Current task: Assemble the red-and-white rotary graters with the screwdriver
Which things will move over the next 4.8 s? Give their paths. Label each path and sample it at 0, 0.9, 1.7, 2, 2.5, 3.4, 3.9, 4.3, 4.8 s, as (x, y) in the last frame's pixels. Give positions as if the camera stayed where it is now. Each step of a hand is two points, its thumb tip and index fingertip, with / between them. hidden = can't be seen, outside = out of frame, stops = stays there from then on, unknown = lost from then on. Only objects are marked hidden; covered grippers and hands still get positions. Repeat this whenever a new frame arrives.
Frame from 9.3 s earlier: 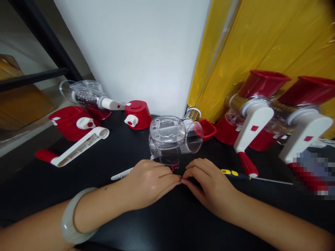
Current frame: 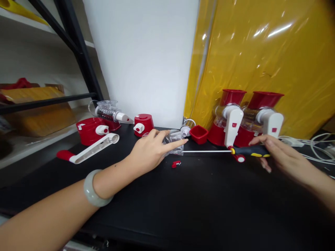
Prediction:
right hand: (263, 142)/(254, 143) (265, 147)/(259, 141) (262, 144)/(255, 143) (263, 144)/(260, 153) (267, 142)/(257, 141) (264, 148)/(262, 138) (261, 147)/(256, 144) (261, 146)/(255, 140) (262, 144)/(254, 141)

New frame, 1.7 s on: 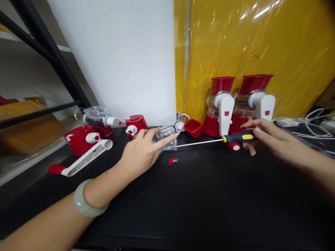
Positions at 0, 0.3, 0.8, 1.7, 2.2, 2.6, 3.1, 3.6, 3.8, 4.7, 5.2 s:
right hand: (254, 129)/(248, 129) (255, 130)/(254, 139) (259, 127)/(249, 127) (256, 134)/(254, 123) (253, 133)/(249, 130) (253, 132)/(248, 126) (254, 129)/(247, 127) (255, 130)/(250, 127) (252, 133)/(248, 129) (251, 134)/(251, 130) (251, 130)/(250, 134)

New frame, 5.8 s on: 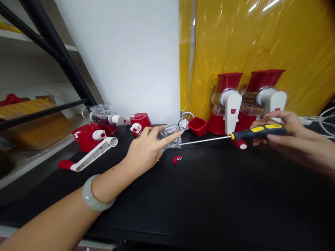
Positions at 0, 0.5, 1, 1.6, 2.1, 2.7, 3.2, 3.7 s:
right hand: (269, 133)/(264, 122) (264, 134)/(262, 127) (264, 130)/(260, 132) (267, 130)/(260, 122) (264, 136)/(261, 124) (258, 127)/(254, 131) (264, 123)/(252, 127) (266, 124)/(257, 123)

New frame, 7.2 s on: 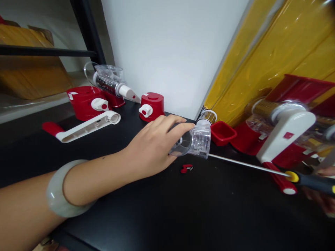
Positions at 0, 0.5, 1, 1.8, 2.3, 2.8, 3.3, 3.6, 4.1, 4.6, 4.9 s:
black and yellow screwdriver: hidden hidden hidden (270, 176) (271, 176) (273, 179) (269, 178) (274, 179) (282, 179) (288, 184) (287, 179)
left hand: (179, 149)/(192, 128) (179, 151)/(193, 129) (184, 149)/(189, 116) (195, 178)/(196, 169) (195, 178)/(194, 171) (197, 176)/(193, 173) (195, 174)/(193, 173) (195, 173)/(192, 171) (195, 171)/(194, 170) stops

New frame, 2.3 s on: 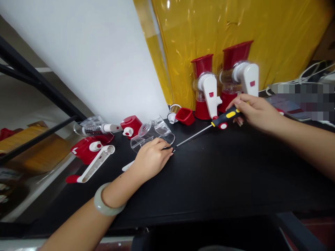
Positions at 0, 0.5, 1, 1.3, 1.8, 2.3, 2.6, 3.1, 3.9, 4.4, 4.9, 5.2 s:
left hand: (172, 154)/(173, 152) (172, 153)/(172, 153) (171, 152)/(172, 153) (171, 152)/(171, 152) (169, 150)/(169, 150) (168, 149)/(168, 150) (168, 149)/(168, 150) (168, 149)/(168, 150) (168, 149)/(168, 149) (168, 149)/(168, 149) (168, 149)/(168, 150) (168, 150)/(168, 146)
right hand: (230, 100)/(230, 110) (229, 102)/(230, 111) (232, 102)/(229, 111) (232, 100)/(230, 110) (235, 97)/(233, 108) (237, 97)/(234, 106) (239, 95)/(236, 104) (239, 96)/(235, 105) (240, 97)/(234, 103) (238, 97)/(234, 103) stops

